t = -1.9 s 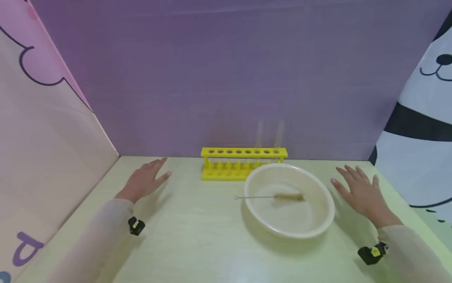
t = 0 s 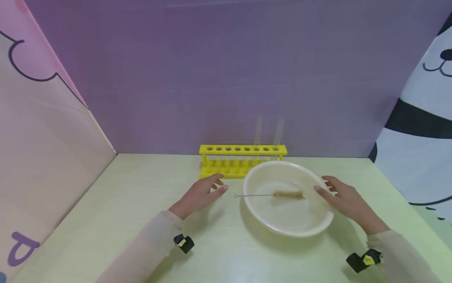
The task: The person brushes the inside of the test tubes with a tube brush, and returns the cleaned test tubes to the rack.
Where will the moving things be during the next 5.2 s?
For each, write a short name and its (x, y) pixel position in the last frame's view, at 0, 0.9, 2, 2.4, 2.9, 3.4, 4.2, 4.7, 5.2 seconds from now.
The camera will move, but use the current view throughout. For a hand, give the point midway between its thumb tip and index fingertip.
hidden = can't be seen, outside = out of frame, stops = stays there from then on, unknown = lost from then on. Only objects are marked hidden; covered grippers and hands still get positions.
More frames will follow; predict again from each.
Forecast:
white plastic basin: (289, 199) (289, 199) (289, 199) (287, 199) (280, 200) (269, 200) (248, 200) (242, 200) (241, 200)
wire tube brush: (271, 195) (271, 195) (271, 195) (269, 195) (263, 196) (253, 196) (235, 194) (230, 194) (228, 195)
left hand: (227, 181) (247, 189) (249, 190) (248, 190) (242, 191) (231, 190) (213, 188) (207, 188) (206, 188)
right hand: (319, 182) (321, 184) (322, 187) (320, 187) (313, 187) (302, 190) (285, 193) (280, 196) (280, 197)

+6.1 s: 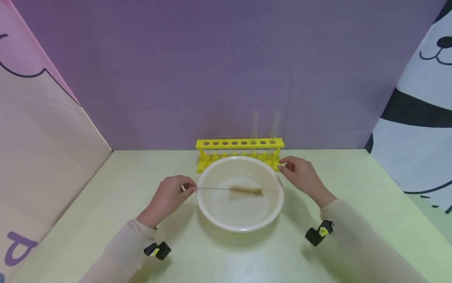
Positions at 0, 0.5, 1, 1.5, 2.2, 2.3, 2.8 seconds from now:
clear glass test tube: (273, 135) (273, 135) (273, 135) (274, 135) (275, 132) (276, 129) (278, 121)
right hand: (281, 165) (282, 145) (281, 132) (276, 130) (276, 130) (276, 128) (279, 117)

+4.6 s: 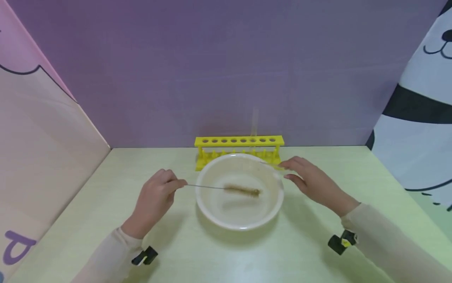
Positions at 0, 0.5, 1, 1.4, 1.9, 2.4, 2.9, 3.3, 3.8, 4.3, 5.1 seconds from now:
wire tube brush: (220, 188) (215, 187) (210, 177) (206, 171) (206, 167) (206, 167) (208, 167) (208, 167) (209, 168) (211, 168) (217, 172)
clear glass test tube: (284, 168) (285, 177) (283, 177) stops
left hand: (180, 184) (173, 183) (165, 176) (160, 168) (160, 164) (160, 164) (162, 163) (163, 164) (164, 165) (165, 164) (174, 169)

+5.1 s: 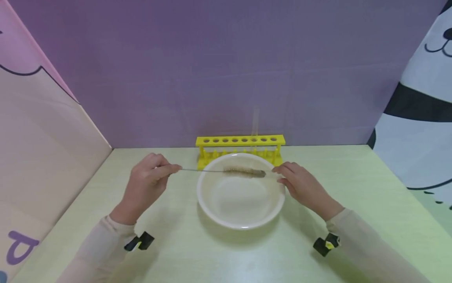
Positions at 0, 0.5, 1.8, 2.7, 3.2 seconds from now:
wire tube brush: (219, 171) (222, 174) (231, 177) (239, 177) (244, 171)
left hand: (176, 169) (182, 174) (193, 179) (202, 179) (207, 174)

